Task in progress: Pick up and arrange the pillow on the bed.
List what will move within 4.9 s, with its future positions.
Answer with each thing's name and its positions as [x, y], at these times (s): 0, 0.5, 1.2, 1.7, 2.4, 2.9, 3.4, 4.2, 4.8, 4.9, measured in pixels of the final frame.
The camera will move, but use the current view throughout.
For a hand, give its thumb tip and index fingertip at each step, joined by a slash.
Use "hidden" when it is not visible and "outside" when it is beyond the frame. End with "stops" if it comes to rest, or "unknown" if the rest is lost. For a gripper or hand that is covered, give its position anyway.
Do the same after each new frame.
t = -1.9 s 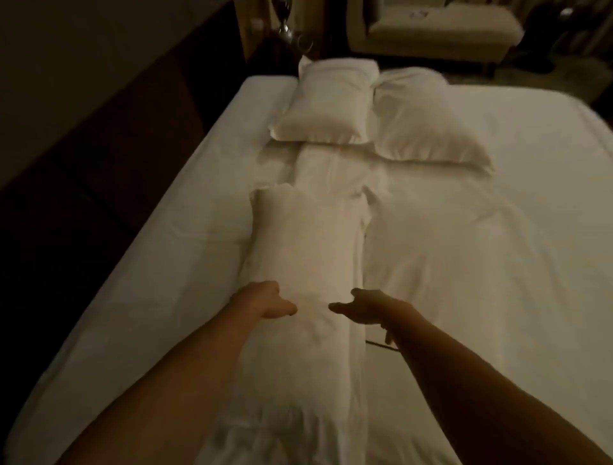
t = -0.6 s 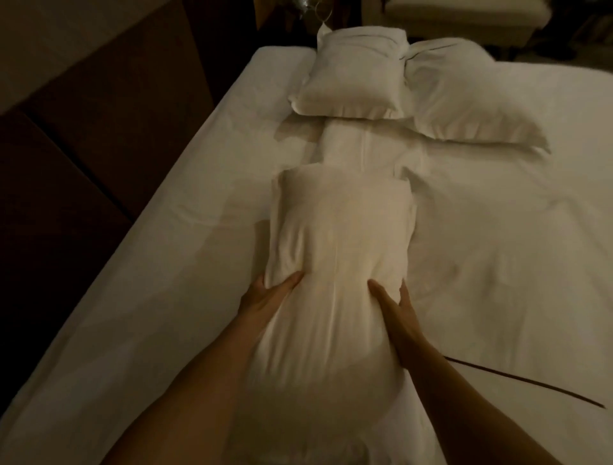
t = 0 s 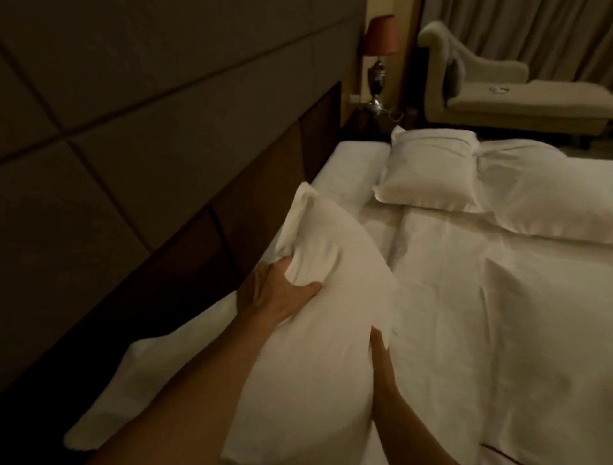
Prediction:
plain white pillow: [302, 336] [204, 334] [180, 355] [179, 355] [117, 365] stops
white pillow with dark stripe: [556, 369] [556, 369] [556, 369] [556, 369] [556, 369] [556, 369] [578, 456] [538, 439] [277, 374] [248, 373]
left hand: [323, 282]/[291, 260] [220, 331]/[204, 298] [186, 304]/[176, 301] [171, 342]/[166, 310] [534, 345]/[503, 333] outside [551, 408]/[507, 383] [579, 374]/[504, 326] [323, 309]/[297, 262] [286, 326]/[268, 274]

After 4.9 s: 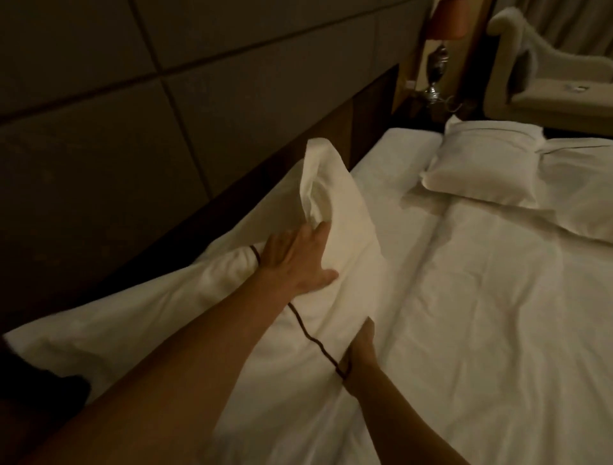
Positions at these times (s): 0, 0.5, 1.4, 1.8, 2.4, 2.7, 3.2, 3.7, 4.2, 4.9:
white pillow with dark stripe: [287, 321] [267, 337] [270, 338] [283, 326] [284, 309] [283, 295] [285, 332] [272, 326] [267, 322] [297, 352]
left hand: [337, 271]/[324, 223] [276, 289]/[269, 265] [221, 353]/[183, 321] [217, 366]/[189, 338] [202, 369]/[176, 340] [183, 354]/[173, 330] [167, 371]/[147, 351] [132, 365]/[123, 340] [95, 361]/[98, 353] [137, 347]/[119, 329]
right hand: [363, 310]/[358, 319] [285, 294]/[306, 291] [297, 227]/[320, 233] [326, 208]/[333, 205] [323, 222]/[331, 225] [337, 188]/[345, 184] [325, 217]/[334, 222] [320, 216]/[323, 224] [317, 215]/[318, 214] [353, 251]/[360, 221]

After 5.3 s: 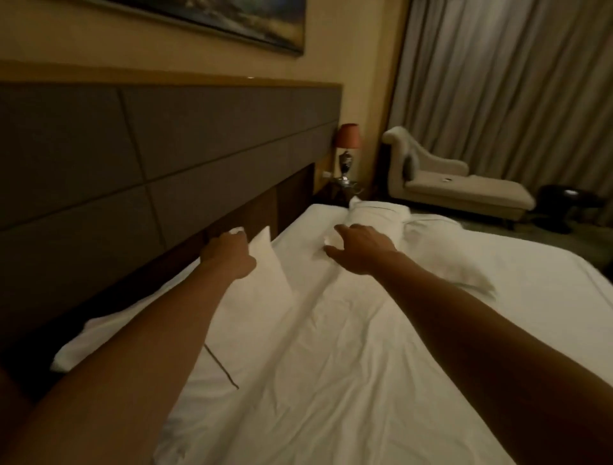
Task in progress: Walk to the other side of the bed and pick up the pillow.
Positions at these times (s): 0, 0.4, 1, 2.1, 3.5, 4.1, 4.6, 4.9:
left hand: [249, 259]/[237, 242] [460, 307]/[416, 283] unknown
right hand: [323, 246]/[336, 225] [540, 349]/[566, 326] unknown

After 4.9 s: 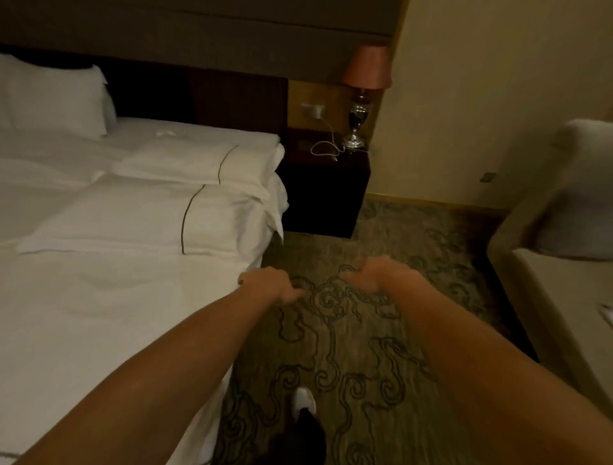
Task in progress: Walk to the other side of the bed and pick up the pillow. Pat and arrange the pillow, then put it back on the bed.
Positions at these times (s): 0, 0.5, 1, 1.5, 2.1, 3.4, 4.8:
white pillow with dark stripe: [196, 161] [196, 161] [196, 161] [196, 161] [196, 161] [210, 152] [217, 110]
left hand: [309, 291]/[279, 277] [298, 174]/[275, 173] [266, 131]/[248, 138] [231, 116]/[216, 122] [195, 139]/[181, 142] [190, 143]/[185, 170] [213, 130]/[213, 147]
right hand: [338, 272]/[359, 269] [313, 159]/[321, 157] [286, 115]/[290, 116] [260, 113]/[269, 116] [226, 139]/[241, 141] [206, 135]/[211, 145] [215, 107]/[213, 93]

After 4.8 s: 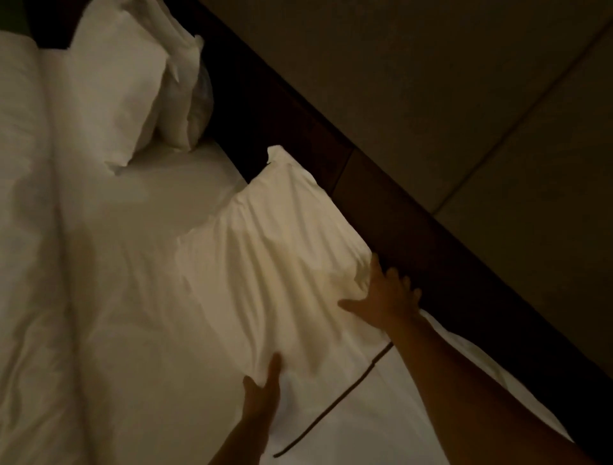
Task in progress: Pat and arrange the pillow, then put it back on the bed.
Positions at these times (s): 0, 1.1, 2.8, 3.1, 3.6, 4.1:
white pillow with dark stripe: [330, 326] [349, 299] [384, 334] [405, 282] stops
left hand: [276, 354]/[248, 377] [314, 320]/[302, 326] outside outside/[355, 453] unknown
right hand: [336, 301]/[374, 252] [379, 284]/[414, 246] [453, 363]/[480, 294] [423, 414]/[456, 316] unknown

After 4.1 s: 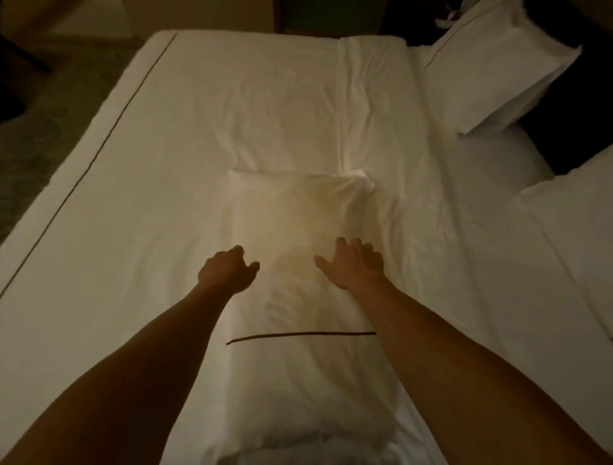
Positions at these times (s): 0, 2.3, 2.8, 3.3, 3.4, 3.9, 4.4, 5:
white pillow with dark stripe: [302, 302] outside outside outside outside outside outside outside
left hand: [258, 261]/[240, 253] [562, 282]/[550, 283] [590, 211]/[587, 171] [591, 205]/[580, 195] [598, 188]/[589, 175] [603, 184]/[597, 165] outside outside
right hand: [315, 256]/[341, 245] outside outside outside outside outside outside outside

